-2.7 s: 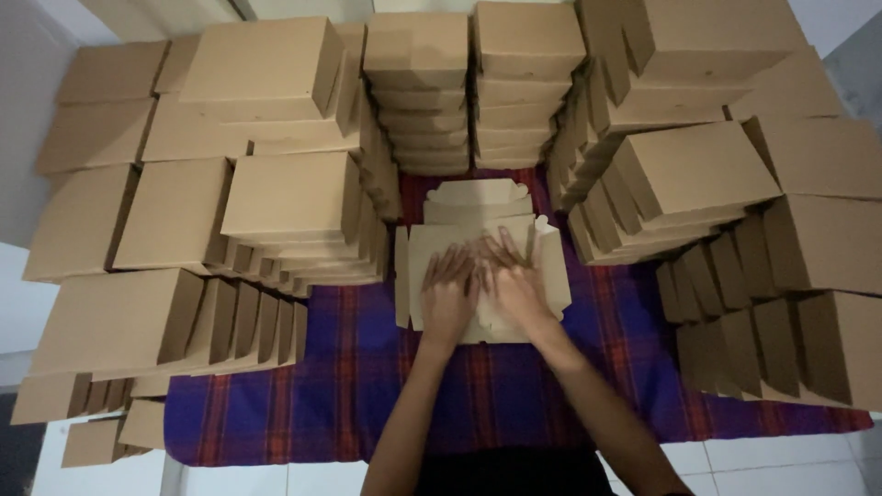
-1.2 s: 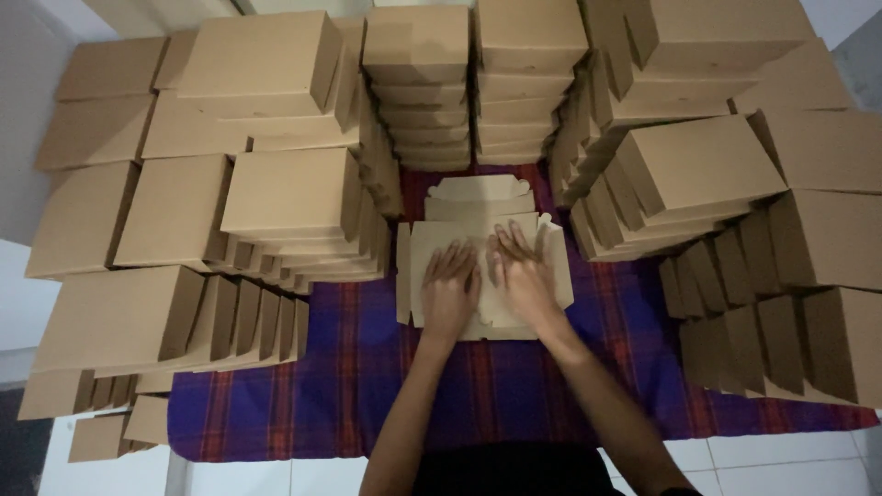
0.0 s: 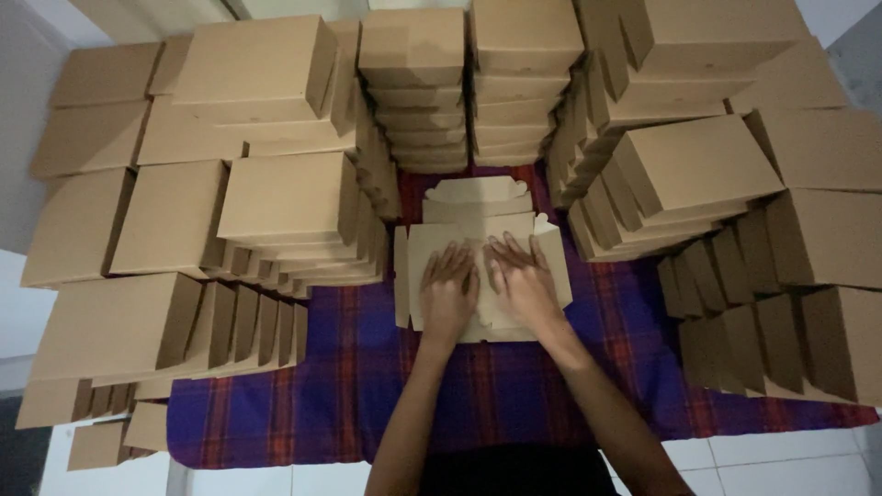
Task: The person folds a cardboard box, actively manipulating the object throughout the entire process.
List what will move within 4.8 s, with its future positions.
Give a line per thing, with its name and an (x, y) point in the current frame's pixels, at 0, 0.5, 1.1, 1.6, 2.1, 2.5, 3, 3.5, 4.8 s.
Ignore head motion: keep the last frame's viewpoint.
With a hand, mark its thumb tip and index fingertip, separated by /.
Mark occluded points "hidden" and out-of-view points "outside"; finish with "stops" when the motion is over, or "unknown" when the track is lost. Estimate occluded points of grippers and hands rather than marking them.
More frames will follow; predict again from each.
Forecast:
left hand: (477, 269)/(473, 253) (497, 256)/(492, 240) (497, 242)/(486, 284) (478, 254)/(475, 283) (484, 257)/(471, 280) (498, 239)/(486, 275) (503, 248)/(499, 266) (497, 240)/(491, 259) (482, 252)/(471, 274)

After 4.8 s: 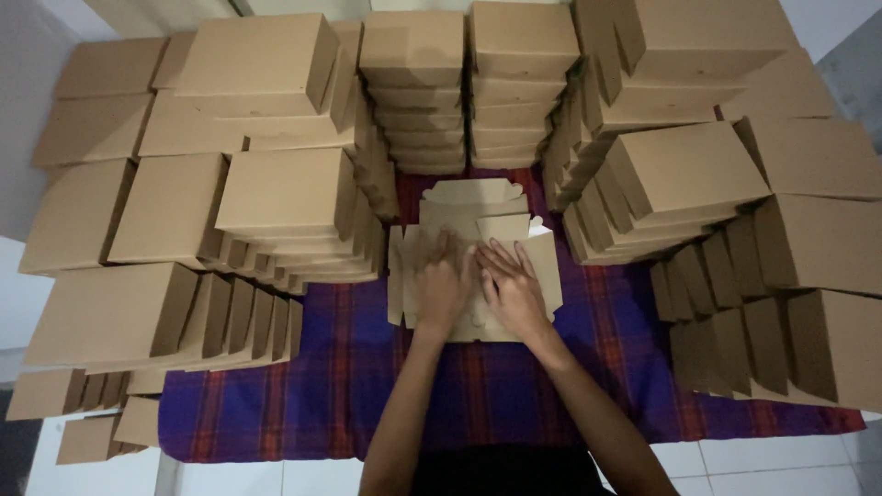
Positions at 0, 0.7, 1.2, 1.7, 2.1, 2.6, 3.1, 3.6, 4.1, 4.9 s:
flat brown cardboard box blank: (474, 276) (478, 275) (476, 276) (476, 275) (478, 276) (487, 270) (497, 271) (501, 277) stops
left hand: (476, 250)/(464, 271) (480, 236)/(465, 258) (477, 238)/(466, 276) (472, 269)/(462, 240) (472, 267)/(462, 244) (471, 270)/(460, 250) (472, 278)/(469, 263) (470, 267)/(468, 264) (459, 243)/(451, 227) (473, 266)/(463, 247)
right hand: (483, 271)/(476, 256) (485, 273)/(480, 259) (483, 272)/(475, 255) (502, 267)/(490, 252) (540, 303)/(546, 299) (559, 294)/(554, 276) (559, 292)/(562, 278) (493, 267)/(491, 237) (495, 247)/(496, 221) (486, 259)/(490, 241)

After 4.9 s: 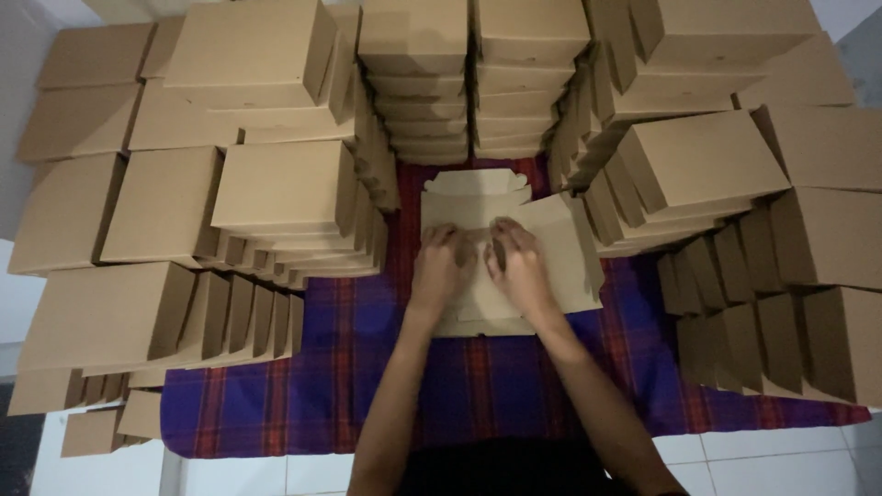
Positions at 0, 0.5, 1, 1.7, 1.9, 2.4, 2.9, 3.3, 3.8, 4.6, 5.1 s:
right hand: (488, 247)/(491, 229) (463, 246)/(461, 229) (493, 249)/(495, 229) (487, 242)/(492, 233) (467, 241)/(465, 225) (496, 245)/(492, 228) (483, 245)/(487, 233) (463, 240)/(461, 226) (495, 240)/(500, 236) (490, 259)/(495, 264) (503, 240)/(505, 231)

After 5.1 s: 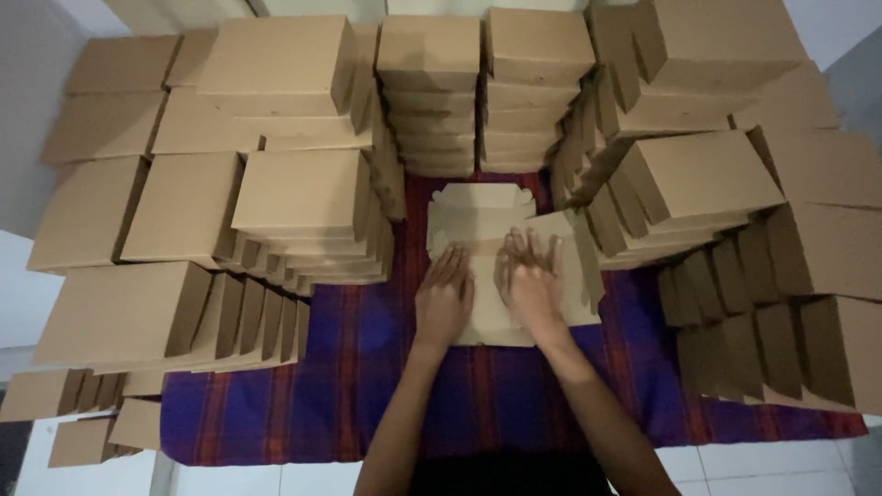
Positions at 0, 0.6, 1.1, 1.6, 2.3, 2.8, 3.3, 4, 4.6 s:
left hand: (471, 276)/(467, 252) (469, 275)/(466, 252) (470, 276)/(466, 254) (468, 279)/(465, 257) (469, 273)/(466, 251) (511, 258)/(491, 240) (500, 256)/(482, 240) (487, 247)/(470, 242) (485, 259)/(470, 244)
right hand: (506, 257)/(508, 249) (500, 264)/(502, 246) (473, 260)/(467, 255) (467, 257)/(463, 254) (488, 280)/(488, 253) (494, 281)/(494, 258) (490, 287)/(492, 257) (487, 290)/(490, 274) (492, 284)/(490, 258)

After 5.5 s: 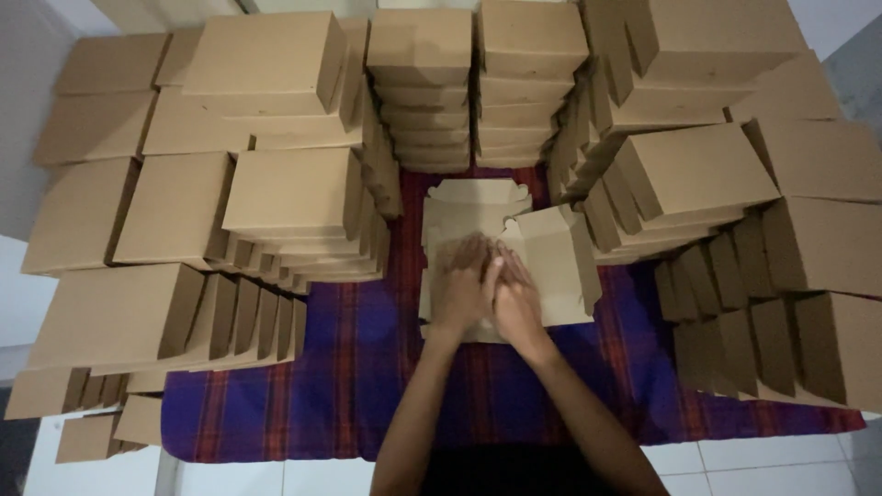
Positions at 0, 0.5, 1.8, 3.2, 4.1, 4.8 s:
left hand: (494, 251)/(475, 237) (496, 243)/(476, 258) (502, 258)/(479, 239) (500, 251)/(486, 241) (468, 268)/(452, 243) (455, 270)/(451, 237)
right hand: (490, 270)/(491, 247) (489, 284)/(490, 247) (497, 272)/(492, 249) (492, 279)/(491, 251) (572, 317)/(578, 316) (574, 319)/(576, 307)

